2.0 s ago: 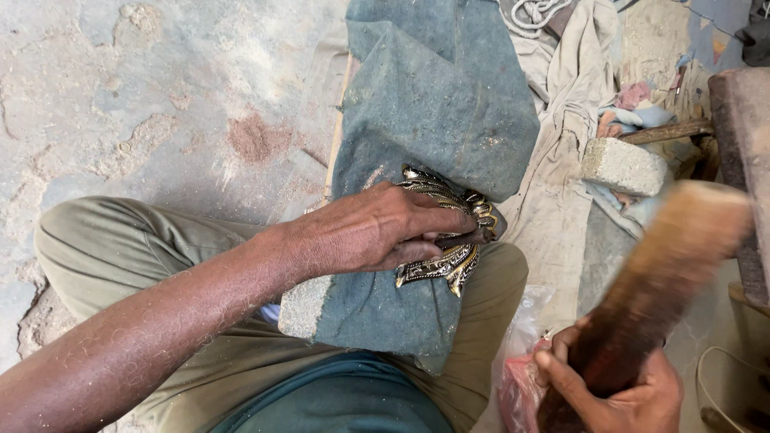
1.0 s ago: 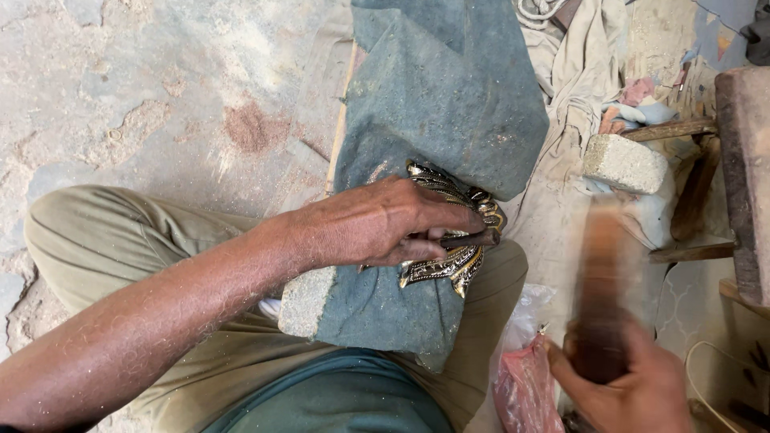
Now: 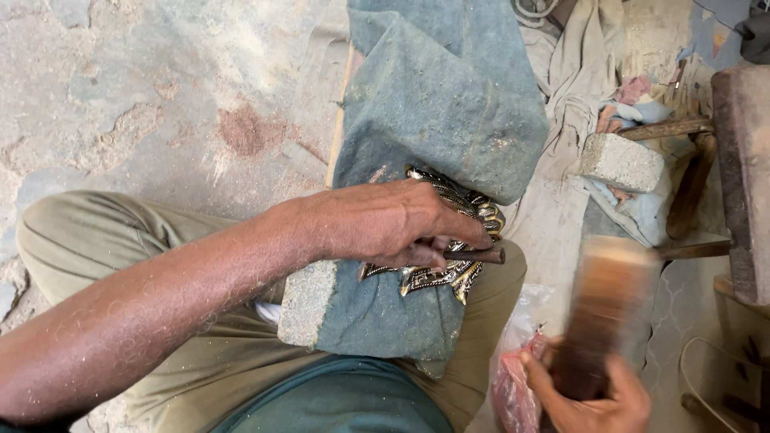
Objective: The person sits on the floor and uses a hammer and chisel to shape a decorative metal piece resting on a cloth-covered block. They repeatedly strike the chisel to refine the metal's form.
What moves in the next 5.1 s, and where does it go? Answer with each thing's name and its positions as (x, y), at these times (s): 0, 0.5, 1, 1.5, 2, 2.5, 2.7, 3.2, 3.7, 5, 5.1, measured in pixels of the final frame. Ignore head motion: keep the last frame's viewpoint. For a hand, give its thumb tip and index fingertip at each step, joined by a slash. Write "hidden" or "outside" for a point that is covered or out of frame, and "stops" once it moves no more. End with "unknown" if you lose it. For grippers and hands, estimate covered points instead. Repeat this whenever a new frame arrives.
wooden mallet stick: (599, 322) (627, 352) (597, 337) (550, 340) (631, 347) (627, 322) (627, 294) (552, 274) (441, 253) (598, 295) (622, 287)
small dark metal chisel: (472, 254) (478, 258) (480, 263) (477, 266) (482, 264) (478, 266) (477, 253) (424, 256) outside (442, 222) (447, 224)
left hand: (448, 276)/(493, 248) (444, 280)/(497, 251) (443, 284)/(499, 259) (447, 281)/(500, 256) (453, 281)/(505, 255) (452, 286)/(507, 260) (446, 273)/(497, 244) (443, 301)/(494, 280) outside (433, 260)/(460, 204) (436, 261)/(459, 208)
right hand: (531, 354)/(558, 343) (523, 366)/(549, 353) (516, 373)/(541, 366) (527, 374)/(561, 354) (546, 385)/(581, 357) (543, 337)/(575, 323) (544, 335)/(569, 319) (491, 313)/(523, 293) (411, 289)/(430, 286) (524, 340)/(549, 300) (537, 337)/(565, 306)

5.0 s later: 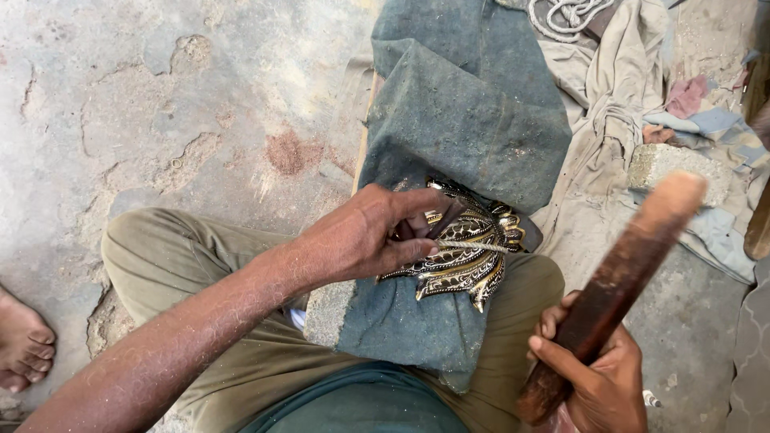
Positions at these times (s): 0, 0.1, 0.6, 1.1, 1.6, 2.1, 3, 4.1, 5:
wooden mallet stick: (614, 295) (637, 286) (568, 272) (563, 271) (611, 268) (595, 286) (592, 300) (658, 333) (660, 317)
small dark metal chisel: (443, 220) (448, 222) (457, 233) (461, 236) (458, 239) (466, 246) (469, 252) (474, 247) (473, 244)
left hand: (436, 252)/(458, 205) (439, 254)/(459, 209) (445, 259)/(470, 214) (444, 261)/(473, 218) (443, 267)/(475, 224) (442, 271)/(478, 236) (442, 273)/(486, 243) (452, 271)/(493, 241) (448, 269)/(485, 236)
right hand: (541, 339)/(567, 302) (555, 338)/(582, 307) (597, 327)/(610, 284) (589, 328)/(612, 290) (583, 325)/(600, 290) (560, 334)/(573, 299) (550, 336)/(564, 308) (562, 341)/(595, 322) (582, 314)/(613, 293)

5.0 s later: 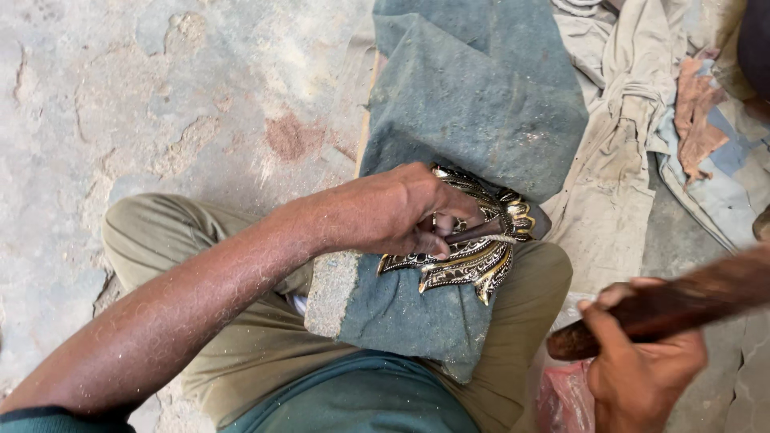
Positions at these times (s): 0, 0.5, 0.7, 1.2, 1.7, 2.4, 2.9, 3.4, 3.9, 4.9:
wooden mallet stick: (674, 307) (681, 276) (673, 269) (562, 268) (601, 262) (642, 279) (586, 237) (563, 257) (580, 244) (608, 266)
small dark metal chisel: (472, 232) (468, 226) (470, 231) (466, 232) (461, 232) (437, 202) (442, 216) (448, 223) (451, 220) (461, 225)
left hand: (444, 259)/(484, 223) (451, 254)/(495, 213) (448, 253)/(491, 215) (448, 255)/(495, 218) (441, 254)/(486, 223) (426, 237)/(440, 194) (431, 247)/(451, 197) (437, 252)/(466, 205) (439, 250)/(472, 207) (434, 256)/(475, 210)
right hand: (589, 302)/(623, 280) (580, 317)/(609, 296) (577, 310)/(608, 287) (574, 317)/(585, 288) (569, 313)/(585, 288) (585, 318)/(617, 278) (569, 303)/(598, 268) (577, 318)/(607, 259) (565, 309)/(595, 273) (561, 328)/(582, 292)

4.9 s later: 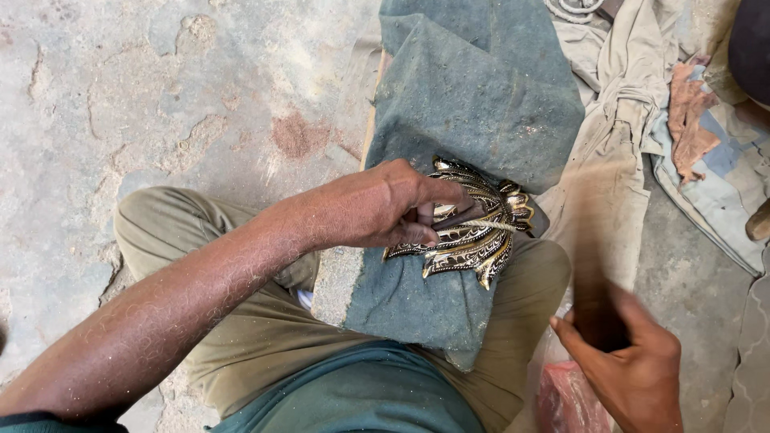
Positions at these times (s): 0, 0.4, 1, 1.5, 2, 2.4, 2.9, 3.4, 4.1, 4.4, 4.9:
wooden mallet stick: (599, 259) (626, 270) (562, 264) (647, 249) (585, 241) (572, 242) (550, 245) (568, 247) (590, 250) (624, 247) (612, 266)
small dark metal chisel: (457, 218) (456, 220) (456, 222) (448, 197) (447, 210) (451, 210) (451, 215) (456, 220) stops
left hand: (432, 247)/(471, 204) (433, 245)/(475, 204) (437, 245)/(478, 206) (449, 226)/(442, 199) (444, 236)/(453, 196) (444, 236)/(455, 193) (447, 239)/(461, 197) (448, 241)/(470, 199) (448, 247)/(474, 202) stops
right hand: (556, 320)/(576, 285) (555, 319)/(583, 282) (560, 322)/(595, 281) (601, 314)/(636, 278) (633, 301)/(654, 248) (615, 306)/(629, 269) (606, 304)/(619, 262) (591, 305)/(607, 272) (592, 300)/(611, 272) (589, 313)/(606, 275) (587, 313)/(601, 280)

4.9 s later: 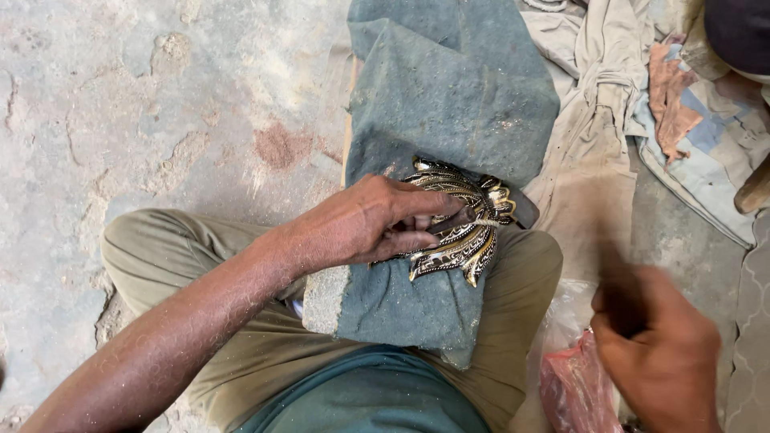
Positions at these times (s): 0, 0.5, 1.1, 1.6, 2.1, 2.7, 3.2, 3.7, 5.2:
wooden mallet stick: (608, 259) (631, 257) (561, 234) (565, 230) (612, 330) (709, 377) (613, 329) (612, 270) (656, 294)
small dark metal chisel: (448, 223) (460, 214) (452, 219) (452, 222) (483, 235) (489, 257) (480, 230) (449, 224) (483, 254)
left hand: (434, 252)/(460, 209) (448, 244)/(477, 203) (446, 243)/(462, 200) (447, 250)/(473, 203) (452, 259)/(492, 229) (455, 274)/(507, 250) (454, 257)/(498, 226) (432, 246)/(464, 199) (460, 271)/(499, 243)
right hand: (585, 308)/(597, 273) (579, 312)/(598, 291) (585, 279)/(598, 249) (603, 289)/(611, 253) (544, 369)/(571, 344) (555, 367)/(577, 355) (543, 351)/(567, 335) (545, 319)/(571, 289) (570, 334)/(602, 307)

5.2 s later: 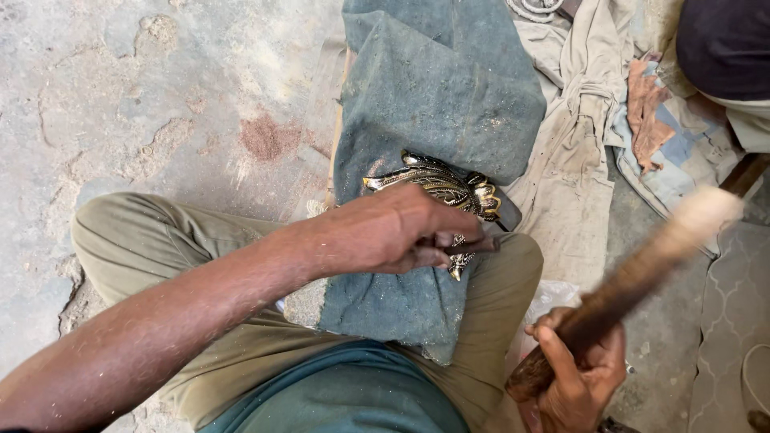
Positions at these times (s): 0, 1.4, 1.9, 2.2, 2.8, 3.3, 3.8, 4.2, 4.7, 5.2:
wooden mallet stick: (623, 292) (533, 304) (551, 269) (638, 282) (572, 296) (547, 303) (567, 306) (543, 311) (558, 323) (594, 345)
small dark metal chisel: (468, 248) (416, 208) (452, 175) (498, 188) (502, 206) (504, 209) (500, 213) (500, 216) (500, 220) (499, 223)
left hand: (445, 264)/(484, 238) (396, 225)/(423, 194) (440, 206)/(466, 165) (475, 210)/(506, 179) (476, 222)/(520, 197) (479, 226)/(525, 203) (476, 226)/(521, 206) (474, 230)/(518, 212) (475, 232)/(522, 214) (471, 234)/(522, 219)
right hand: (544, 328)/(574, 304) (492, 320)/(513, 289) (506, 272)/(529, 252) (556, 326)/(593, 279) (518, 346)/(546, 315) (514, 358)/(537, 330) (523, 352)/(551, 328) (518, 360)/(549, 340) (514, 372)/(542, 342) (514, 371)/(544, 342)

